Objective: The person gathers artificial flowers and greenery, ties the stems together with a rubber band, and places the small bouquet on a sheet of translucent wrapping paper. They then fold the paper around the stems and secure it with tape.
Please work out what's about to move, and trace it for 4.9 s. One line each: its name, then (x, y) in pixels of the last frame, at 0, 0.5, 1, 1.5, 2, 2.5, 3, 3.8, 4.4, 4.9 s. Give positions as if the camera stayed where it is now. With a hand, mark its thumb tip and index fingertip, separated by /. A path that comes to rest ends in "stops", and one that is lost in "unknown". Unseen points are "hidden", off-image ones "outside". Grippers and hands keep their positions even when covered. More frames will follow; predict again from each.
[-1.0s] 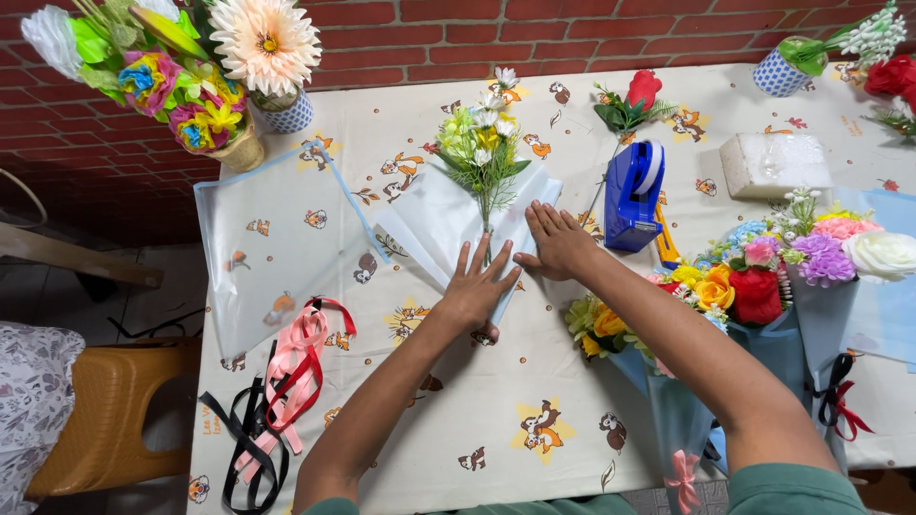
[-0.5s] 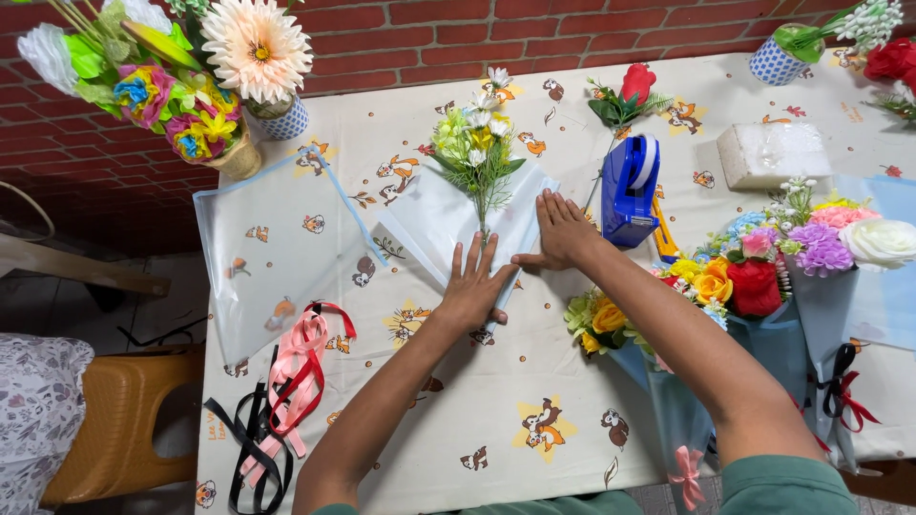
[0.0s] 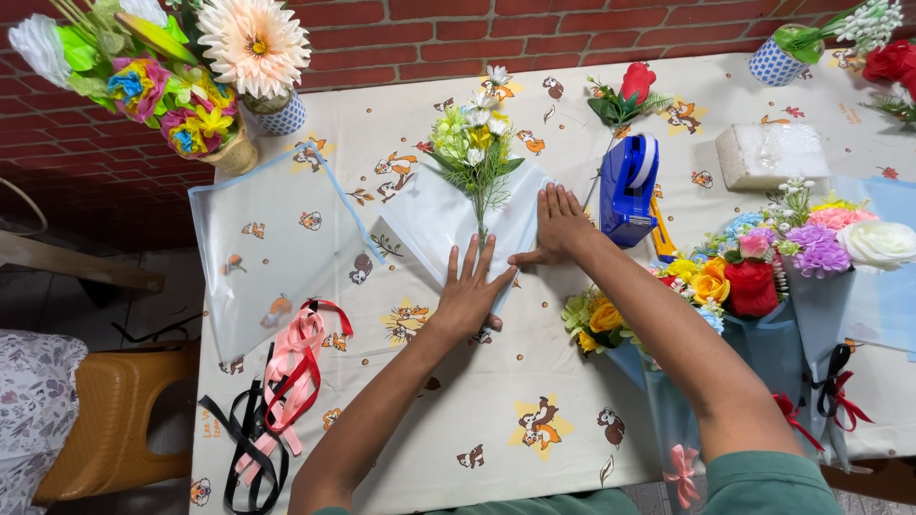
piece of clear tape: hidden hidden hidden hidden hidden (643, 208) (636, 222) (518, 241) stops
left hand: (504, 327)/(514, 269) (500, 317)/(508, 283) (497, 327)/(512, 264) (490, 330)/(515, 251) stops
right hand: (505, 263)/(540, 195) (507, 265)/(542, 196) (519, 234)/(540, 195) (547, 211)/(540, 191) (657, 203)/(663, 192) (633, 213)/(639, 212) (635, 232)/(641, 231) (516, 241)/(516, 234) (514, 241)/(515, 243) (514, 244)/(514, 242)

